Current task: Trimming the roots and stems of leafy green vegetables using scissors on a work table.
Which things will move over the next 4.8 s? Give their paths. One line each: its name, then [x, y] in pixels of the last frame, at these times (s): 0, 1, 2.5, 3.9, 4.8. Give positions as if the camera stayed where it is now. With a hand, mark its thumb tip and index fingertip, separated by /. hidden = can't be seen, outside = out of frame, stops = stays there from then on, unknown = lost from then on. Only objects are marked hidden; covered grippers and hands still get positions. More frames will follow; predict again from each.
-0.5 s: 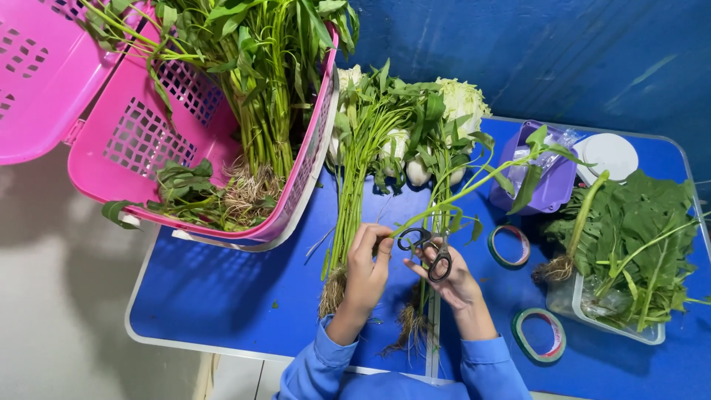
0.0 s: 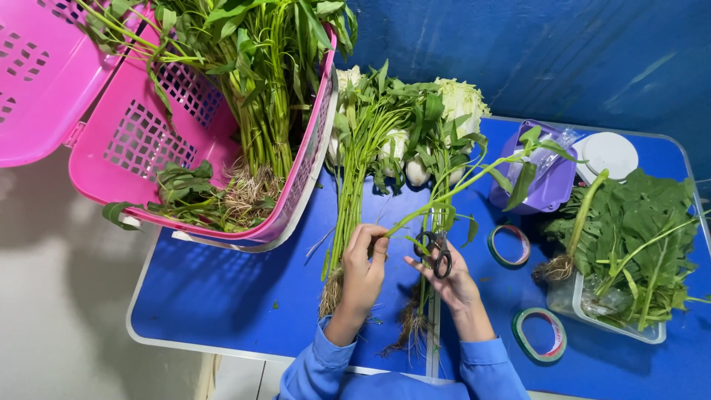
black-handled scissors: [434, 251] [443, 262] [412, 282] [400, 302] [400, 294]
thick water spinach stalk with roots: [455, 191] [454, 191] [479, 215] [473, 227] [469, 215]
left hand: [381, 234]/[387, 238] [381, 236]/[388, 240] [398, 247]/[405, 245] [387, 242]/[395, 241] [387, 242]/[396, 242]
right hand: [436, 260]/[435, 242] [446, 256]/[442, 247] [414, 291]/[406, 276] [394, 316]/[395, 294] [394, 299]/[396, 281]

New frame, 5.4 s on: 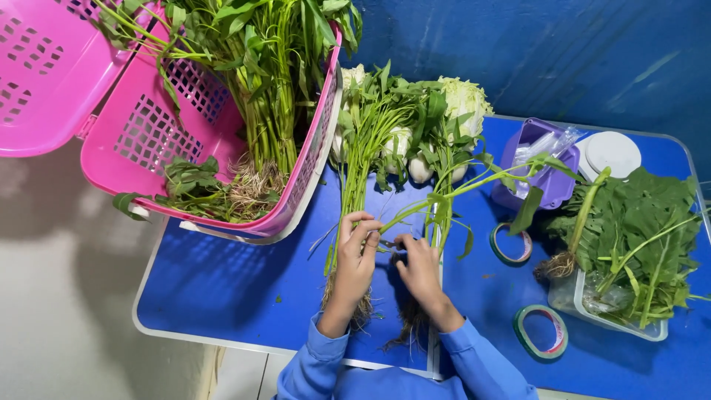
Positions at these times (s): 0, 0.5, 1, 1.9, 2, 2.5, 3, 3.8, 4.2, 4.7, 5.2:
black-handled scissors: [393, 249] [388, 250] [618, 274] [537, 257] [530, 260] [465, 284] [439, 268] [424, 308] [520, 318] [461, 256] [457, 262]
thick water spinach stalk with roots: [455, 193] [452, 192] [449, 186] [454, 189] [454, 187] [491, 134] [485, 188] [518, 246] [609, 324] [461, 190] [446, 201]
thin water spinach stalk with roots: hidden hidden hidden hidden hidden [399, 192] [394, 205] [373, 202] [362, 200] hidden hidden
left hand: [374, 228]/[382, 228] [372, 229]/[380, 228] [368, 229]/[377, 226] [369, 230]/[378, 232] [371, 229]/[380, 230] [465, 182]/[476, 179] [405, 201]/[397, 182] [380, 236]/[375, 247] [341, 242]/[340, 249] [347, 251]/[340, 244] [363, 238]/[353, 247]
right hand: [397, 262]/[396, 242] [392, 258]/[388, 242] [600, 268]/[633, 261] [515, 254]/[541, 244] [508, 257]/[529, 243] [440, 292]/[453, 262] [419, 263]/[431, 248] [408, 309]/[423, 295] [501, 310]/[496, 310] [448, 252]/[458, 242] [443, 266]/[448, 252]

